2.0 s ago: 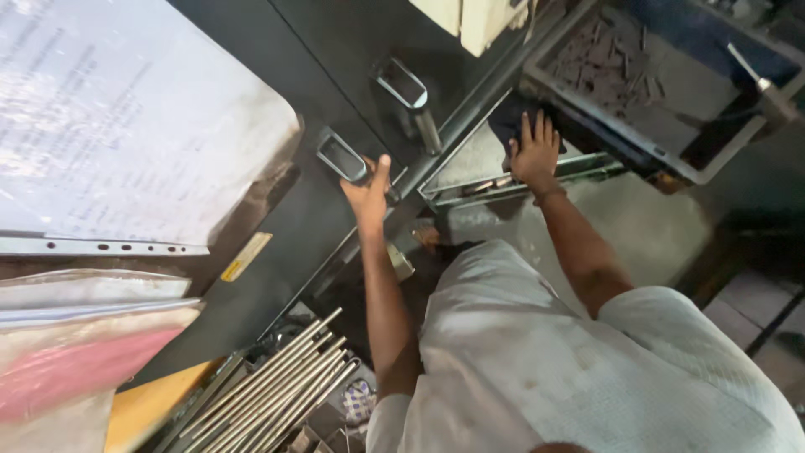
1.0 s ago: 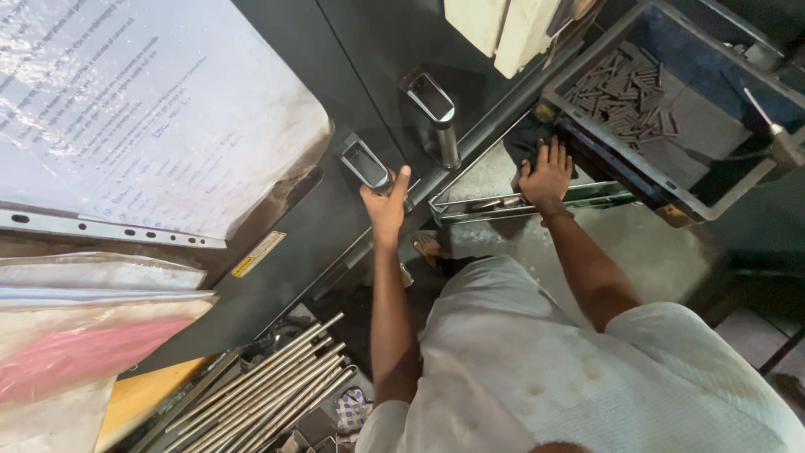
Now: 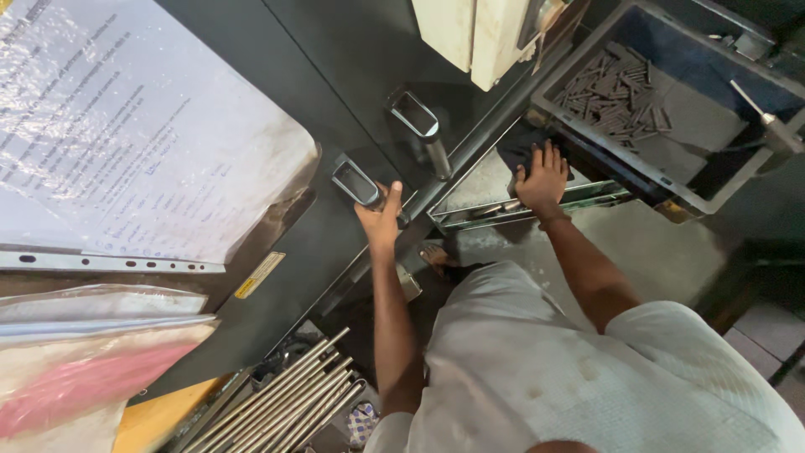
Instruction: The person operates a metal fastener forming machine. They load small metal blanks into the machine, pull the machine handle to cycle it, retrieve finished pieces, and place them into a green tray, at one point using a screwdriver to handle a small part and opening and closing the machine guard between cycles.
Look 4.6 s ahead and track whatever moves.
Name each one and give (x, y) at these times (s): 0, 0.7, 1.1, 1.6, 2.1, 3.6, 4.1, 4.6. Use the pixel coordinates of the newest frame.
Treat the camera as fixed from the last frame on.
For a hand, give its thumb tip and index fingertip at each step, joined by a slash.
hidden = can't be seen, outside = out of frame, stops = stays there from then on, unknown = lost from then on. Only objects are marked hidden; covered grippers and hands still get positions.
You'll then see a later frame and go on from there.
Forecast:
dark sliding machine door with paper sheets: (254, 196) (254, 196) (251, 191) (249, 191) (247, 206) (64, 408) (105, 383) (105, 383)
small shiny metal sleeve: hidden hidden hidden hidden hidden hidden (387, 195) (276, 277)
left hand: (397, 184)/(387, 198) (394, 186)/(384, 198) (390, 185)/(380, 199) (387, 183)/(380, 197) (386, 190)/(380, 204) (294, 323)/(264, 360) (376, 203)/(368, 193) (288, 271)/(280, 275)
right hand: (516, 161)/(535, 133) (515, 162)/(534, 135) (515, 162)/(533, 135) (516, 162)/(533, 136) (519, 161)/(538, 135) (238, 122)/(243, 120) (388, 197)/(391, 185) unknown

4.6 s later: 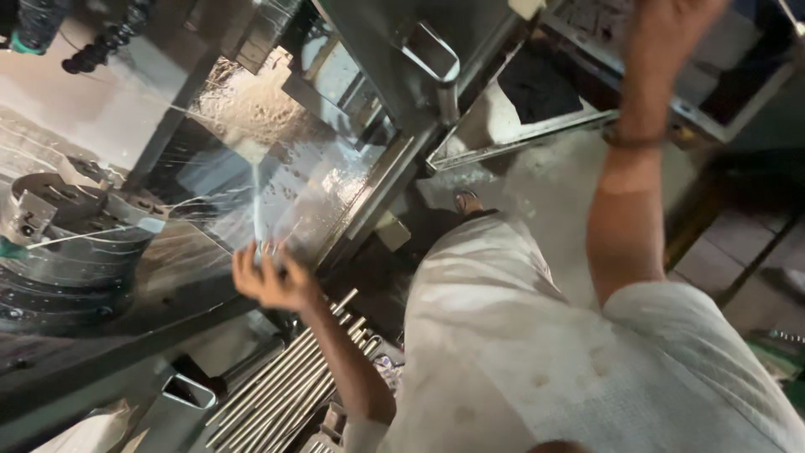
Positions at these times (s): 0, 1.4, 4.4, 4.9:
dark sliding machine door with paper sheets: (101, 403) (90, 403) (125, 399) (177, 284)
small shiny metal sleeve: (267, 252) (263, 321) (267, 319) (349, 236)
left hand: (279, 243)/(271, 249) (258, 318)/(246, 323) (270, 314)/(260, 316) (357, 232)/(350, 229)

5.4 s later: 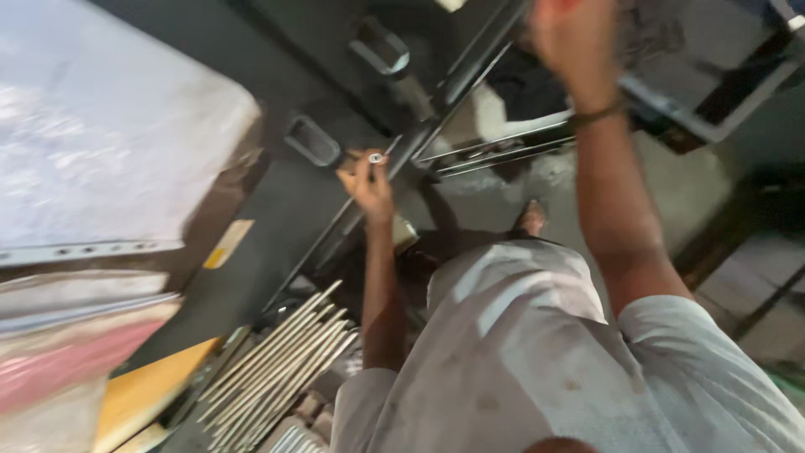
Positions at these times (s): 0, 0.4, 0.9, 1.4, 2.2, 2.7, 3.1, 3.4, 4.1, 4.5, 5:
dark sliding machine door with paper sheets: (208, 157) (346, 225) stops
screwdriver-like air gun with thin nozzle: hidden outside outside (574, 190) (565, 187) (592, 184) (596, 193) (603, 188) (696, 113) (764, 58) (754, 69)
small shiny metal sleeve: (376, 159) (351, 159) (434, 173) (437, 212) (493, 238) (515, 246) (489, 258) (493, 246) (499, 251) (528, 237) (587, 222)
left hand: (380, 158)/(379, 155) (360, 155)/(354, 155) (431, 177)/(416, 169) (429, 198)/(428, 192) (500, 235)/(490, 229) (526, 243)/(518, 237) (492, 247)/(478, 247) (492, 236)/(484, 229) (495, 242)/(493, 234) (525, 227)/(515, 211) (590, 219)/(591, 204)

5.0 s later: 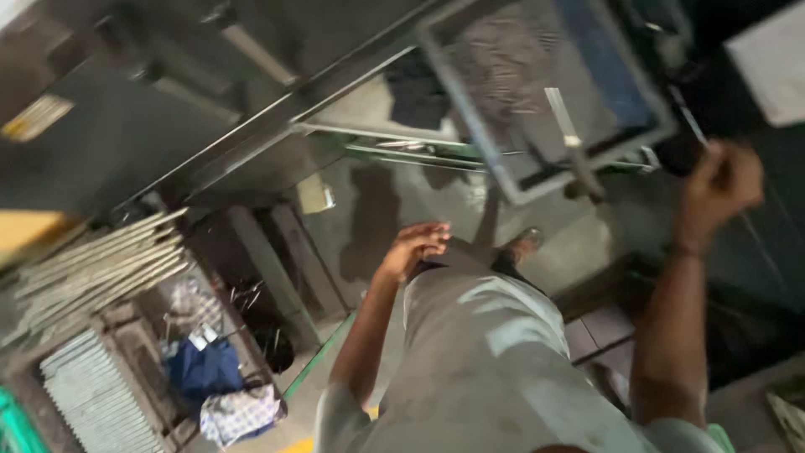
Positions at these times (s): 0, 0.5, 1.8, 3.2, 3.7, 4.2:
small shiny metal sleeve: (434, 239) (486, 298) outside outside outside outside
small dull metal blank: hidden (543, 51) (742, 306) hidden hidden hidden
left hand: (434, 237)/(446, 225) (476, 297)/(494, 299) outside outside outside outside
right hand: (717, 154)/(718, 147) (534, 46)/(535, 38) (759, 314)/(756, 303) unknown

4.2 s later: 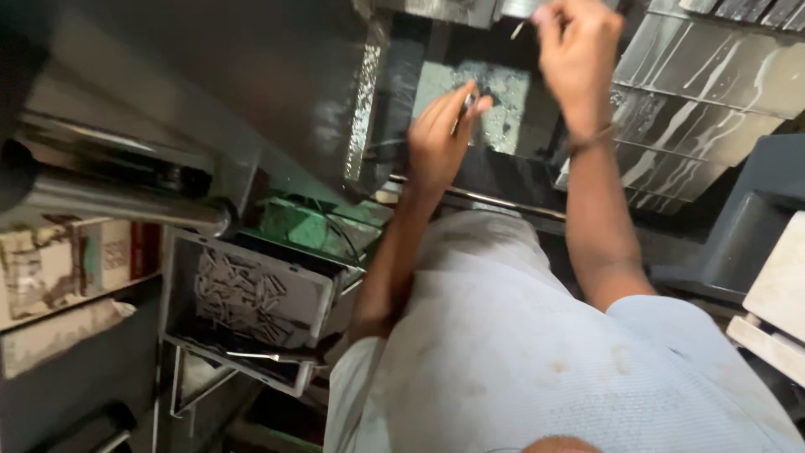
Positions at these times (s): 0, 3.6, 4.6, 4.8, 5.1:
gray sliding machine door with window: (151, 94) (275, 76) (463, 237) (341, 342) hidden
small shiny metal sleeve: hidden (348, 334) (715, 339) (513, 346) (403, 349)
left hand: (481, 106)/(470, 82) (365, 362)/(381, 325) (743, 357)/(733, 339) (638, 306)/(631, 283) (394, 344)/(394, 334)

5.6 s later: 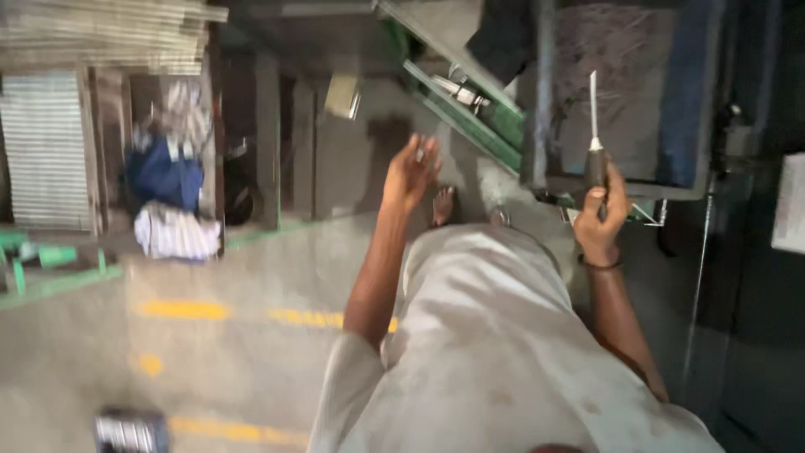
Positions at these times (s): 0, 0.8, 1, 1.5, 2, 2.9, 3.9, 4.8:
screwdriver-like air gun with thin nozzle: (596, 164) (488, 207) (504, 200) (528, 207) (531, 205) (616, 191) hidden hidden
small shiny metal sleeve: (420, 154) (397, 150) (397, 161) (430, 176) (446, 180) (489, 52) (586, 415) outside
left hand: (412, 139)/(420, 137) (385, 141)/(398, 139) (390, 148)/(403, 147) (425, 188)/(419, 172) (445, 197)/(436, 175) (503, 58)/(507, 45) (586, 424)/(608, 422) outside
right hand: (594, 187)/(596, 161) (504, 209)/(493, 195) (518, 204)/(506, 188) (544, 206)/(528, 202) (545, 200)/(531, 198) (580, 210)/(607, 192) unknown

